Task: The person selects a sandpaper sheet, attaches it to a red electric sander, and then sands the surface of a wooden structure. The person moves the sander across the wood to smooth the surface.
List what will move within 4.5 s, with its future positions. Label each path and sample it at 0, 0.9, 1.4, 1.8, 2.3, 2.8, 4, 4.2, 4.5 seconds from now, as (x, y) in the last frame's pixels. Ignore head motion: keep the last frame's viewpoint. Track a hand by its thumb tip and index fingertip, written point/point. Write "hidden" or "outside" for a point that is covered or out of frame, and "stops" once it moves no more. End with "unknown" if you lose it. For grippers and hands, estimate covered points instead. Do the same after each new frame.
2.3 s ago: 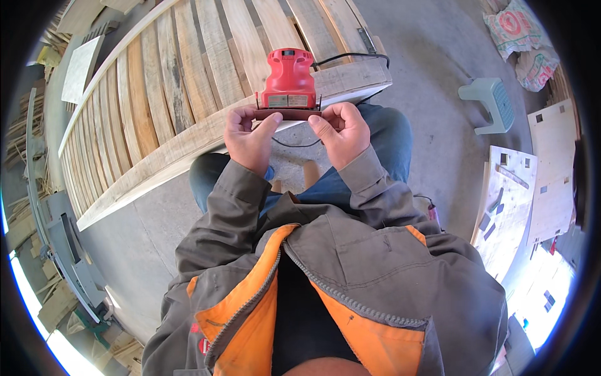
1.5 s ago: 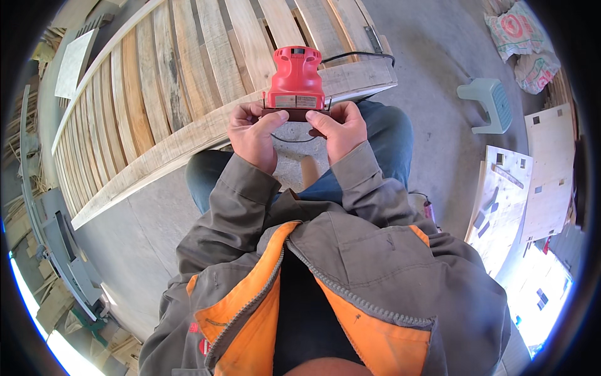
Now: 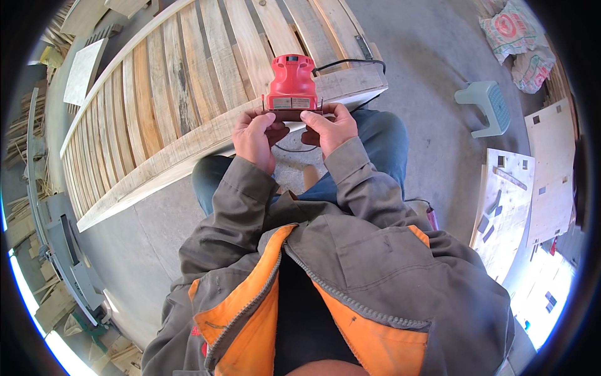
left hand: (268, 115)/(266, 111) (268, 117)/(266, 113) (269, 115)/(266, 114) (269, 117)/(267, 112) (269, 116)/(268, 112) (270, 114)/(268, 111) (278, 128)/(280, 116) (280, 128)/(282, 115) (283, 129)/(284, 116)
right hand: (305, 112)/(316, 109) (313, 111)/(318, 111) (313, 116)/(318, 115) (313, 118)/(319, 115) (311, 118)/(321, 114) (312, 140)/(309, 121) (310, 131)/(305, 119) stops

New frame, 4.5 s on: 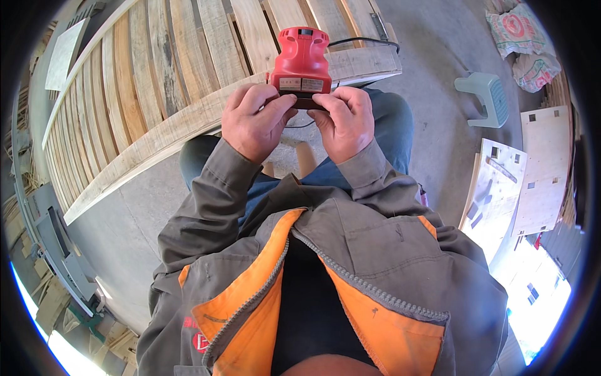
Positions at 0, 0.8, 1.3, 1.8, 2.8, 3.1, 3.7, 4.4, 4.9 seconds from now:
left hand: (288, 112)/(292, 98) (287, 109)/(295, 98) (284, 107)/(288, 96) (282, 108)/(290, 96) (285, 103)/(291, 96) (287, 103)/(284, 95) (283, 102)/(263, 89) (284, 103)/(267, 96) (284, 103)/(267, 95)
right hand: (315, 114)/(317, 99) (313, 112)/(313, 101) (312, 109)/(313, 100) (317, 109)/(311, 101) (313, 105)/(318, 96) (311, 105)/(320, 98) (314, 101)/(329, 91) stops

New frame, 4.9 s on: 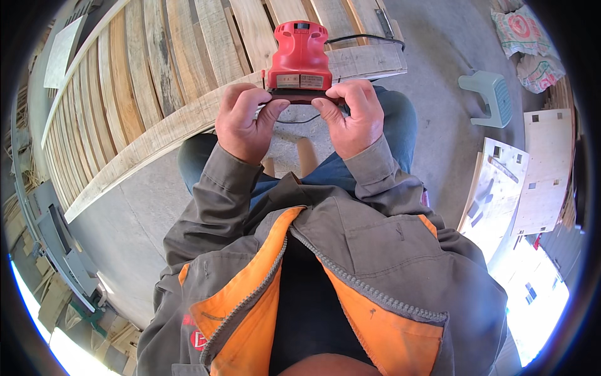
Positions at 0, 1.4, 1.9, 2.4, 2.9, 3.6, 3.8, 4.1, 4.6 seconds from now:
left hand: (284, 103)/(266, 96) (278, 98)/(267, 90) (291, 105)/(269, 74) (294, 102)/(279, 65) (294, 99)/(280, 65) (295, 99)/(280, 65) (296, 99)/(281, 65) (297, 97)/(281, 64) (296, 94)/(275, 58)
right hand: (315, 104)/(330, 95) (317, 100)/(333, 96) (319, 98)/(336, 95) (317, 103)/(334, 94) (310, 103)/(333, 72) (326, 88)/(331, 70) (334, 77)/(332, 72) (335, 73)/(331, 72) (332, 70)/(329, 72)

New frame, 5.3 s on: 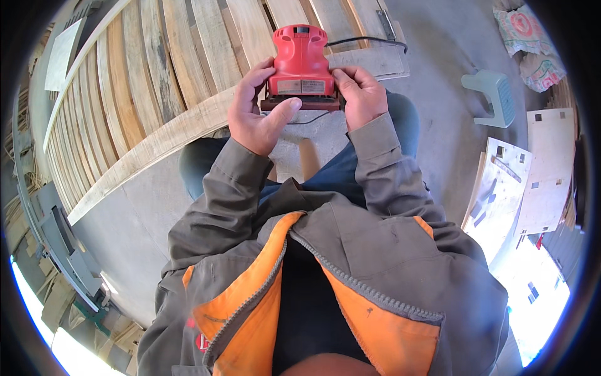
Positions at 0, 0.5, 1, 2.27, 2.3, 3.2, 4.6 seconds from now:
left hand: (295, 106)/(271, 73) (294, 105)/(271, 71) (294, 105)/(268, 70) (287, 105)/(292, 98) (288, 105)/(293, 98) (296, 112)/(305, 102) (292, 109)/(291, 93)
right hand: (334, 76)/(329, 72) (319, 116)/(342, 86) (319, 103)/(332, 92) (317, 94)/(332, 86) (317, 94)/(332, 85) (309, 101)/(329, 84) (305, 114)/(324, 88)

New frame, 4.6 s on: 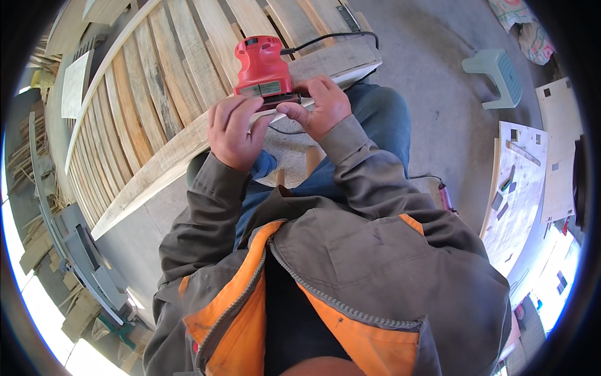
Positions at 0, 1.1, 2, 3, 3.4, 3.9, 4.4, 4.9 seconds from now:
red electric sander: (263, 71) (265, 73) (271, 72) (294, 69) (287, 75) (272, 107) (269, 128) (267, 168)
brown sandpaper sheet: (273, 104) (271, 106) (276, 100) (298, 95) (291, 106) (262, 133) (252, 151) (237, 169)
left hand: (264, 113)/(256, 97) (261, 118)/(240, 94) (261, 126)/(239, 99) (277, 135)/(272, 111) (268, 142)/(263, 101) (259, 127)/(263, 105) (246, 142)/(260, 114) (235, 152)/(272, 126)
right hand: (277, 114)/(295, 88) (284, 112)/(304, 88) (296, 50)/(280, 21) (293, 51)/(266, 33) (298, 59)/(264, 41) (301, 79)/(257, 61) (304, 128)/(262, 91) (288, 192)/(237, 164)

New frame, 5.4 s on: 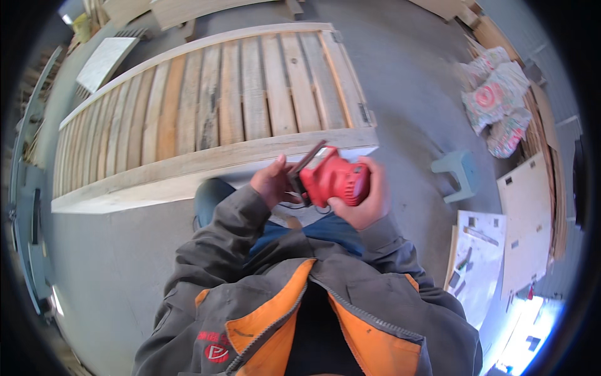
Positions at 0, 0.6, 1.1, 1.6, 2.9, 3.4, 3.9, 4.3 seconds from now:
red electric sander: (330, 178) (353, 160) (331, 161) (326, 158) (314, 173) (316, 173) (317, 171) (319, 162)
brown sandpaper sheet: (302, 169) (325, 151) (301, 154) (295, 154) (295, 161) (301, 157) (301, 155) (300, 147)
left hand: (280, 154)/(307, 168) (334, 223)/(335, 200) (336, 215)/(340, 199) (330, 214)/(333, 199) (328, 195)/(323, 168) (333, 199)/(324, 169) (334, 200)/(326, 167) (328, 193)/(322, 159)
right hand: (337, 197)/(362, 159) (358, 171)/(380, 155) (334, 167)/(358, 151) (329, 165)/(353, 144) (310, 189)/(338, 159) (310, 188)/(338, 159) (311, 188)/(340, 156) (317, 178)/(340, 142)

